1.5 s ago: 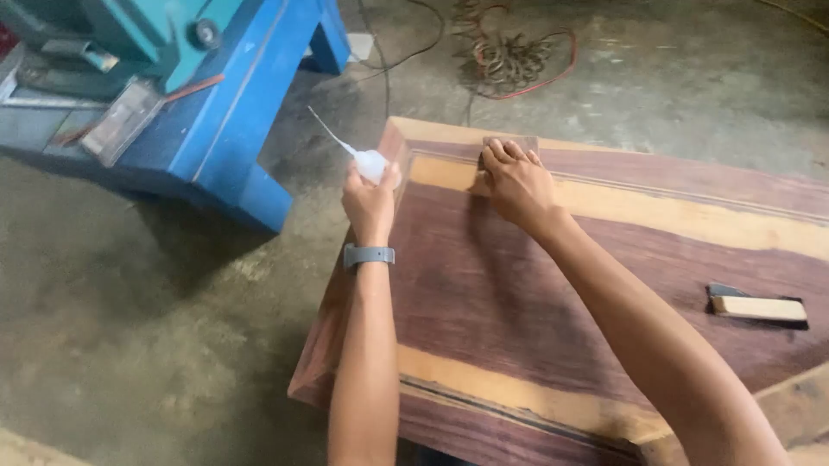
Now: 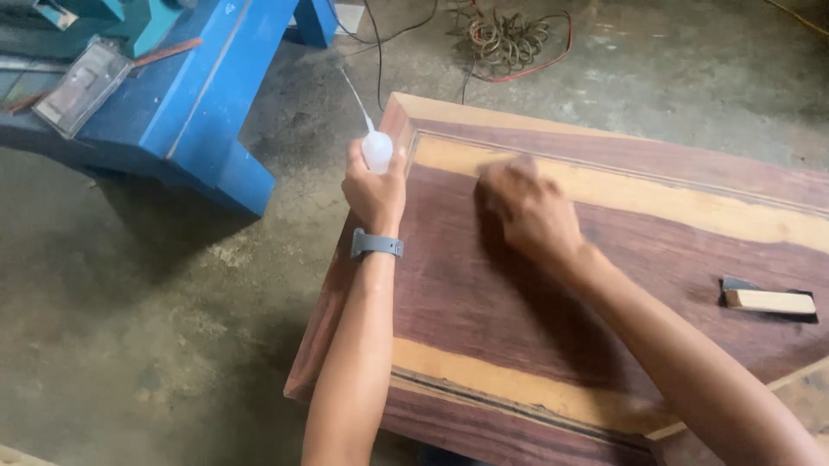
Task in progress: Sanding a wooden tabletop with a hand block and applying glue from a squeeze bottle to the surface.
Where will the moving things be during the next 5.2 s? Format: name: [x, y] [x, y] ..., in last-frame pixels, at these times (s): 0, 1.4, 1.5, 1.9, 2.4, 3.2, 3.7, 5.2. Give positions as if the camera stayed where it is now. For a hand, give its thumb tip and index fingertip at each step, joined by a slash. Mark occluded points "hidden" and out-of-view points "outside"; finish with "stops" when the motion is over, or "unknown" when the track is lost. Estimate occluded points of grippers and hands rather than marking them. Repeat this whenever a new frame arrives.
brown sandpaper hand block: [509, 173] [484, 123] [479, 139] [462, 121] [445, 165] [424, 205] [406, 215] [448, 154]
right hand: [493, 202]/[492, 175] [462, 149]/[453, 126] [463, 168]/[450, 148] [435, 153]/[433, 128] [430, 192]/[423, 171] [403, 234]/[390, 198] [392, 245]/[379, 225] [420, 183]/[419, 150]

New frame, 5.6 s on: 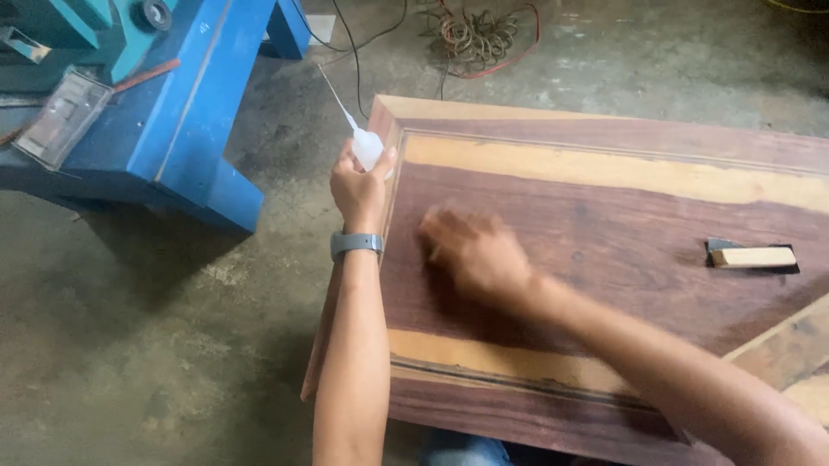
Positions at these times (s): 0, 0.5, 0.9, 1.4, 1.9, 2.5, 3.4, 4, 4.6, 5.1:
brown sandpaper hand block: [447, 224] [474, 236] [469, 224] [500, 186] [496, 164] [499, 127] [529, 134] [577, 186] [583, 138] [580, 139]
left hand: [397, 146]/[357, 139] [400, 146]/[359, 139] [397, 148]/[356, 139] [398, 146]/[358, 139] [400, 148]/[360, 139] [399, 146]/[357, 140] [400, 148]/[362, 137] [409, 149]/[364, 139] [404, 150]/[369, 139] [406, 154]/[381, 142]
right hand: [438, 251]/[421, 224] [460, 275]/[444, 244] [461, 256]/[441, 225] [472, 219]/[470, 189] [481, 190]/[473, 164] [467, 152]/[471, 125] [499, 161]/[501, 131] [549, 216]/[548, 187] [543, 171]/[556, 131] [540, 164]/[552, 132]

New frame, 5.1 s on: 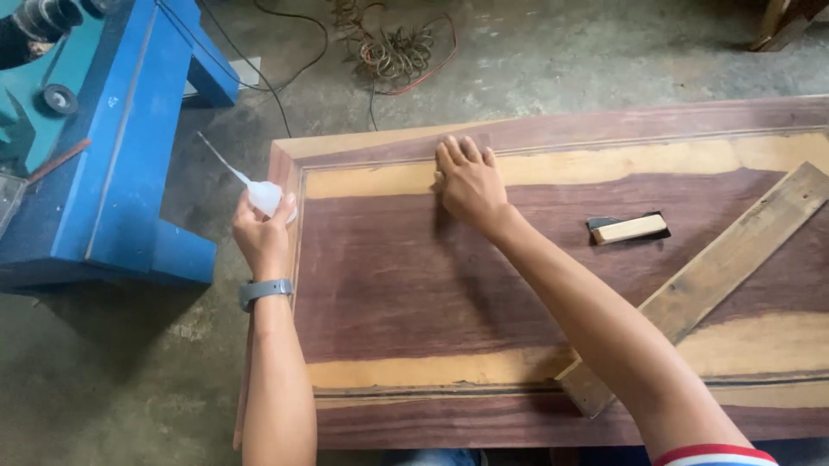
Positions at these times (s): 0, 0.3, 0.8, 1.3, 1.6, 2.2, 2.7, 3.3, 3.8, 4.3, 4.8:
white squeeze glue bottle with long nozzle: [266, 198] [267, 199] [269, 200] [259, 198] [261, 200] [239, 204] [239, 201] [243, 204] [238, 202] [243, 201] [267, 197]
brown sandpaper hand block: [464, 148] [465, 156] [513, 138] [565, 115] [393, 130] [323, 131] [302, 140] [294, 130] [296, 135] [300, 139] [322, 157]
left hand: [300, 195]/[275, 188] [302, 198]/[281, 190] [302, 200]/[282, 193] [284, 191]/[268, 191] [281, 191]/[267, 193] [254, 186]/[247, 190] [260, 188]/[245, 192] [261, 190]/[251, 196] [258, 189]/[248, 194] [263, 186]/[255, 192] [291, 194]/[266, 188]
right hand: [434, 177]/[438, 145] [440, 185]/[439, 155] [497, 168]/[494, 151] [548, 135]/[548, 135] [368, 159]/[372, 138] [302, 161]/[301, 131] [284, 172]/[281, 144] [279, 161]/[271, 142] [286, 166]/[277, 148] [291, 164]/[283, 147] [316, 188]/[303, 169]

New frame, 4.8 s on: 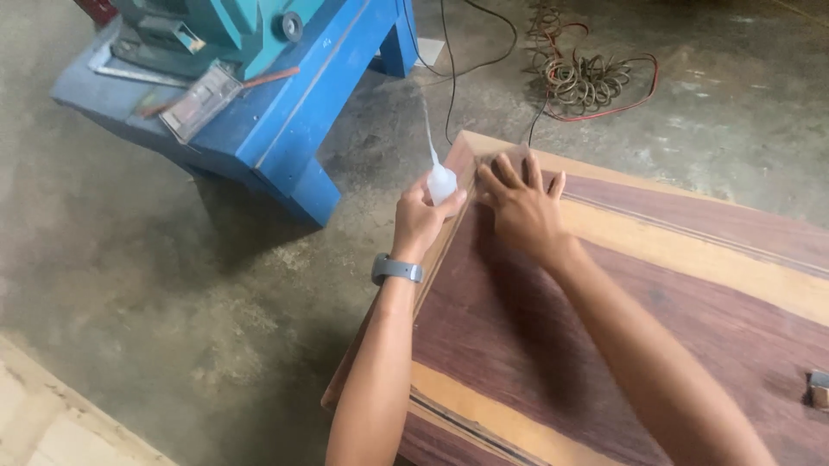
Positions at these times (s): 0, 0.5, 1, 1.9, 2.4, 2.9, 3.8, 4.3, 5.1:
white squeeze glue bottle with long nozzle: [442, 185] [451, 199] [451, 199] [451, 199] [438, 178] [397, 153] stops
brown sandpaper hand block: [506, 167] [522, 177] [525, 176] [526, 180] [522, 178] stops
left hand: [466, 192]/[439, 175] [419, 180]/[423, 149] [459, 133]/[461, 128] [419, 141]/[424, 129] [458, 194]/[440, 167] [407, 156]/[391, 149] [409, 147]/[394, 144] stops
right hand: [487, 195]/[481, 171] [496, 211]/[496, 185] stops

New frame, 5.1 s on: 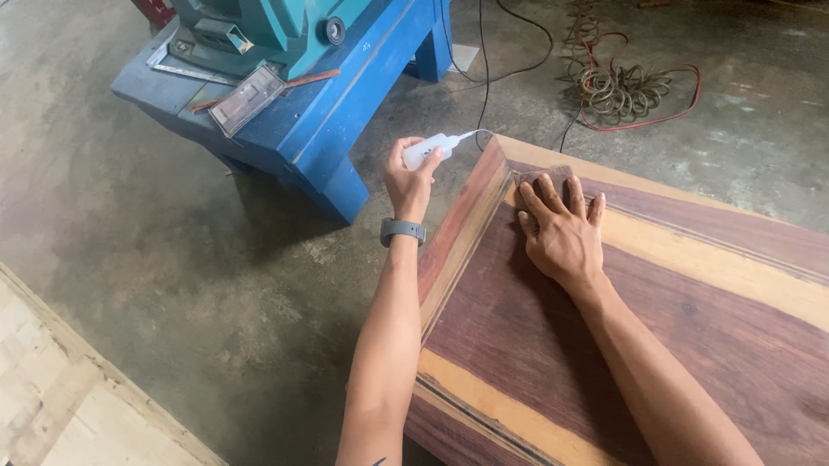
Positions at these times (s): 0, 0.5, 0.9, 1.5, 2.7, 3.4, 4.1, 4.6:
white squeeze glue bottle with long nozzle: [427, 151] [430, 152] [429, 151] [429, 151] [433, 150] [434, 151] [432, 142] [451, 145]
brown sandpaper hand block: [545, 184] [546, 184] [545, 184] [545, 183] [546, 184] [546, 184] [531, 166] [514, 140]
left hand: [441, 147]/[425, 143] [443, 148]/[426, 143] [444, 148]/[426, 143] [444, 148]/[428, 142] [449, 149]/[431, 143] [450, 149]/[433, 144] [442, 141]/[424, 130] [462, 150]/[447, 132]
right hand: [521, 215]/[522, 188] [521, 215]/[522, 188] [521, 215]/[522, 187] [521, 215]/[522, 187] [520, 214]/[522, 188] [520, 214]/[522, 188] [503, 189]/[507, 164] [496, 165]/[493, 143]

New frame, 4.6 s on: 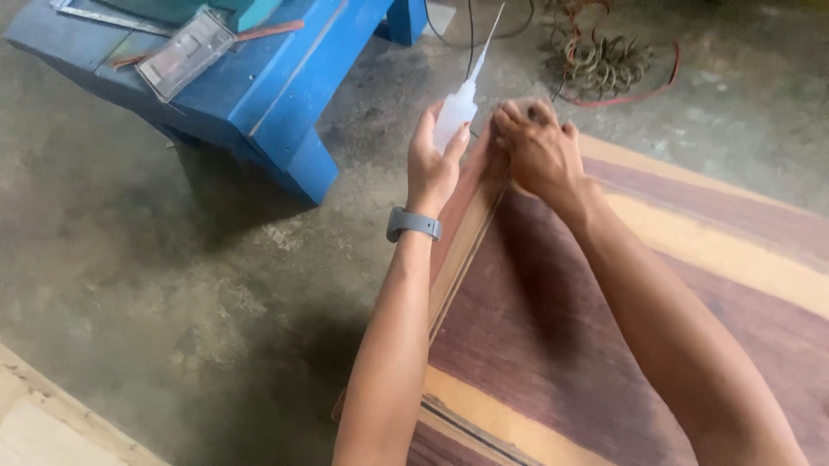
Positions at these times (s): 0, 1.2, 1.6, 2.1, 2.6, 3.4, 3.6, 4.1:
white squeeze glue bottle with long nozzle: [455, 119] [427, 122] [425, 126] [430, 117] [430, 119] [429, 114] [432, 124] [433, 117]
left hand: [468, 125]/[449, 102] [451, 121]/[422, 109] [448, 121]/[418, 111] [454, 119]/[422, 109] stops
right hand: [502, 144]/[497, 118] [492, 130]/[488, 104] [489, 138]/[490, 109] [494, 147]/[498, 121] [506, 143]/[495, 118] [504, 138]/[497, 112] [503, 148]/[499, 120] [499, 155]/[500, 131]

